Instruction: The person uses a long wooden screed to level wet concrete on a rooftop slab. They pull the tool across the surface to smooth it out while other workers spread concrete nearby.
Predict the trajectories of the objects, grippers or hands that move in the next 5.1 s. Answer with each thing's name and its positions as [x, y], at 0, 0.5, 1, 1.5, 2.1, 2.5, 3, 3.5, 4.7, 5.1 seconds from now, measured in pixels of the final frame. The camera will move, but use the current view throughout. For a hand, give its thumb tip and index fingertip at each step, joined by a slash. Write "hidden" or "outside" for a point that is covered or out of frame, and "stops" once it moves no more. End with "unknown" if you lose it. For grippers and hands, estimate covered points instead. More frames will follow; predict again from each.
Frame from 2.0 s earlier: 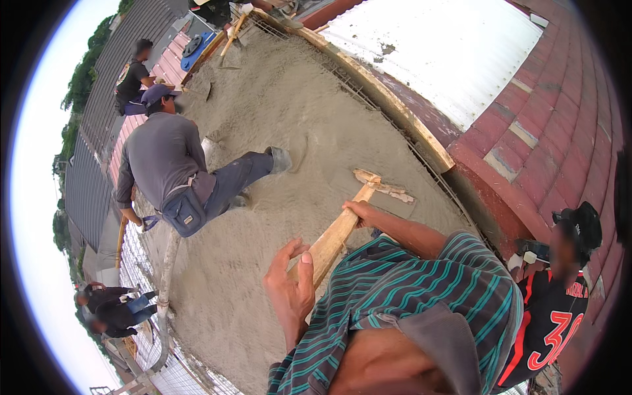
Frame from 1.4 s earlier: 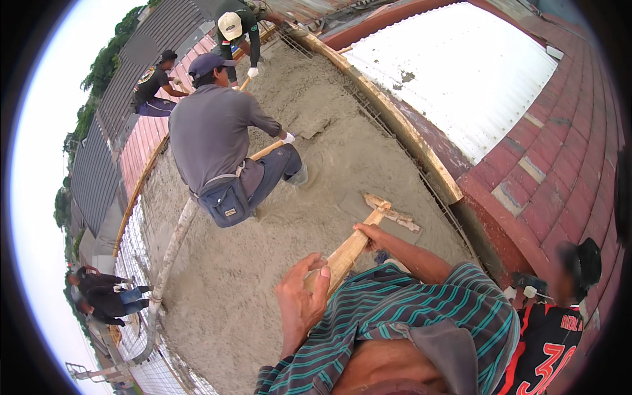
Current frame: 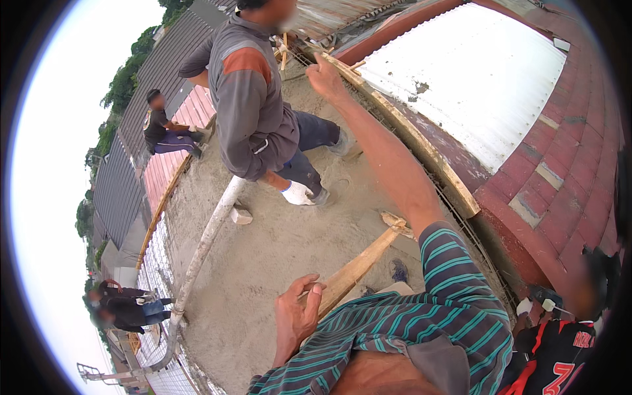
left hand: [318, 287]/[314, 277] [312, 287]/[309, 277] [316, 284]/[312, 275] [321, 283]/[318, 272] [321, 284]/[318, 273] [329, 289]/[325, 274] [334, 298]/[330, 279] [327, 306]/[325, 288] [321, 303]/[321, 287] [321, 299]/[320, 283]
right hand: [301, 79]/[310, 65] [329, 89]/[324, 70] [350, 106]/[367, 87] [388, 215]/[398, 208] [382, 238]/[386, 243] [377, 236]/[385, 241] [375, 237]/[379, 242] [378, 242]/[381, 245] [371, 242]/[377, 247] [371, 240]/[375, 245]

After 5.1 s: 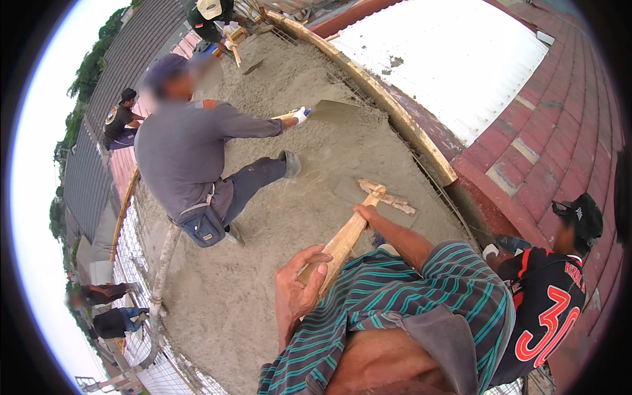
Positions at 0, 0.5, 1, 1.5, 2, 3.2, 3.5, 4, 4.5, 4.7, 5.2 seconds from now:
long wooden screed: [348, 235] [348, 241] [346, 246] [344, 284] [352, 324] [385, 327] [381, 322] [372, 331] [371, 351] [372, 363] [368, 365]
left hand: [324, 266]/[320, 247] [324, 272]/[319, 253] [314, 290]/[302, 272] [285, 378]/[273, 358] outside/[290, 389] outside outside outside outside/[343, 382] outside/[349, 379] [359, 390]/[363, 379]
right hand: [354, 206]/[358, 212] [355, 209]/[359, 213] [355, 213]/[362, 217] [347, 263]/[359, 267] [359, 287]/[368, 287] [381, 309]/[392, 304] [375, 308]/[389, 301] [363, 315]/[376, 305] [370, 325]/[368, 322] [395, 341]/[398, 336] [388, 341]/[387, 338]

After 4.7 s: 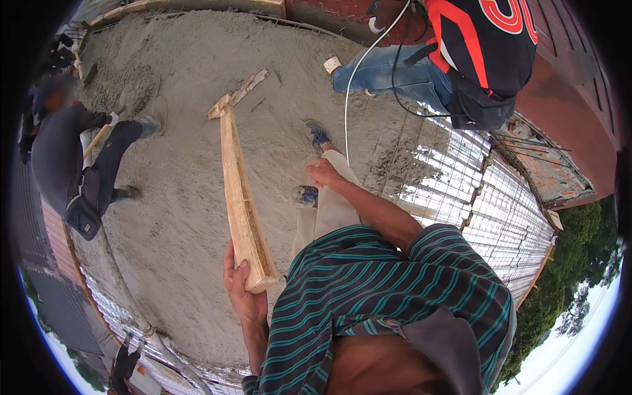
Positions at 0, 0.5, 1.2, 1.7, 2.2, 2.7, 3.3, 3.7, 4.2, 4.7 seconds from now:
long wooden screed: [237, 183] [238, 192] [263, 165] [273, 155] [269, 147] [298, 162] [303, 157] [299, 153] [296, 150] [284, 133]
left hand: [246, 263]/[237, 239] [261, 249]/[265, 230] [322, 242]/[311, 236] [359, 228]/[332, 244] [376, 239]/[353, 249] [389, 244]/[371, 257] [390, 239]/[373, 254] [378, 251]/[360, 263] [378, 247]/[362, 260] [373, 222]/[360, 239]
right hand: [307, 169]/[312, 166] [292, 172]/[296, 173] [250, 158]/[264, 144] [260, 157]/[270, 139] [247, 140]/[257, 114] [285, 161]/[292, 142] [294, 157]/[300, 139] [294, 161]/[301, 142] [293, 161]/[300, 141] [280, 140]/[287, 122]

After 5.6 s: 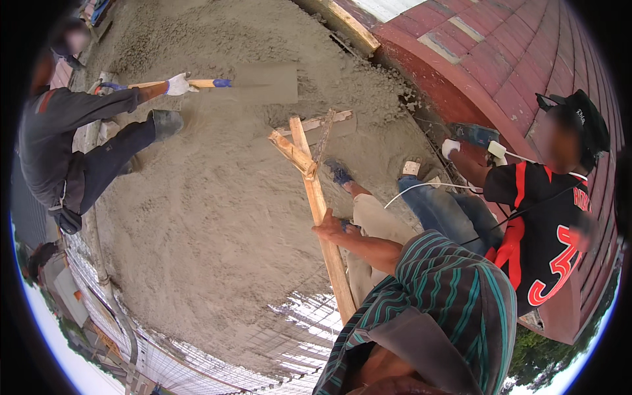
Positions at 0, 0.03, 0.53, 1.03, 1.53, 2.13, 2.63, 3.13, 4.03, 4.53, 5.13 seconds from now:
long wooden screed: [323, 222] [323, 223] [300, 155] [337, 186] [327, 257] [327, 190] [347, 210] [329, 226] [297, 231] [304, 226] [324, 174]
left hand: [337, 338]/[320, 339] [336, 338]/[320, 339] [345, 277]/[331, 282] [367, 296]/[355, 302] [306, 362]/[296, 369] [281, 289]/[269, 295] [315, 304]/[302, 309] [290, 329]/[276, 335] [249, 336]/[238, 340] [265, 337]/[256, 340] [283, 270]/[273, 272]
right hand: [314, 228]/[328, 213] [314, 229]/[328, 214] [283, 139]/[298, 124] [323, 161]/[338, 148] [318, 258]/[334, 252] [327, 176]/[342, 173] [345, 190]/[362, 186] [321, 224]/[336, 217] [285, 237]/[301, 235] [292, 233]/[306, 229] [321, 162]/[337, 159]

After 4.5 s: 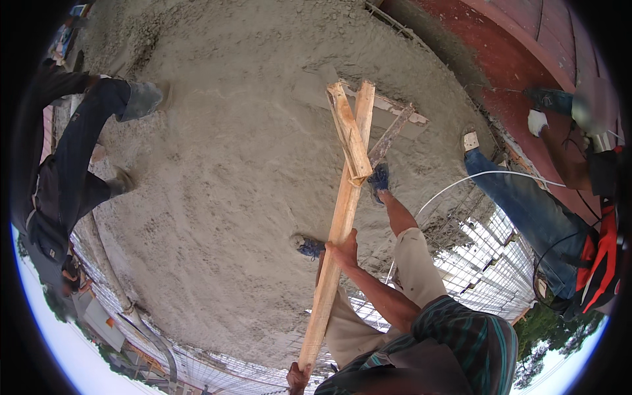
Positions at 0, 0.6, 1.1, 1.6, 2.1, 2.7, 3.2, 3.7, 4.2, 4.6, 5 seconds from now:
long wooden screed: [341, 227] [359, 156] [354, 176] [344, 196] [355, 167] [357, 156] [322, 192] [284, 102] [335, 192] [369, 182] [394, 144]
left hand: [311, 366]/[300, 369] [323, 288]/[310, 292] [317, 298]/[305, 300] [311, 328]/[298, 331] [326, 314]/[313, 318] [331, 309]/[318, 313] [329, 335]/[321, 340] [275, 233]/[271, 248] [306, 328]/[294, 331] [304, 312]/[289, 314] [314, 281]/[297, 285]
right hand: [328, 242]/[346, 233] [353, 140]/[373, 133] [350, 156]/[373, 148] [334, 201]/[352, 193] [343, 176]/[362, 166] [346, 150]/[367, 142] [311, 203]/[330, 189] [281, 68]/[305, 59] [324, 188]/[346, 177] [364, 175]/[382, 171] [392, 120]/[409, 123]

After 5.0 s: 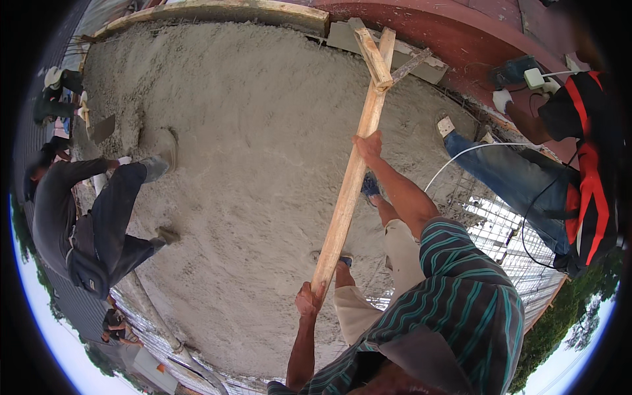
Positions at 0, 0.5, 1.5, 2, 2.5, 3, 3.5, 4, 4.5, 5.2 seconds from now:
long wooden screed: [359, 158] [353, 213] [413, 234] [432, 228] [448, 227] [450, 207] [436, 199] [442, 214] [441, 214] [441, 195]
left hand: [323, 283]/[311, 289] [332, 382]/[320, 385] outside outside outside unknown
right hand: [353, 138]/[371, 135] [339, 218]/[356, 212] [368, 148]/[362, 150] [365, 151]/[350, 156] [382, 144]/[362, 147] [379, 130]/[364, 134] [369, 135]/[362, 137] [378, 136]/[372, 139] [377, 137]/[370, 140] [374, 128]/[369, 133]

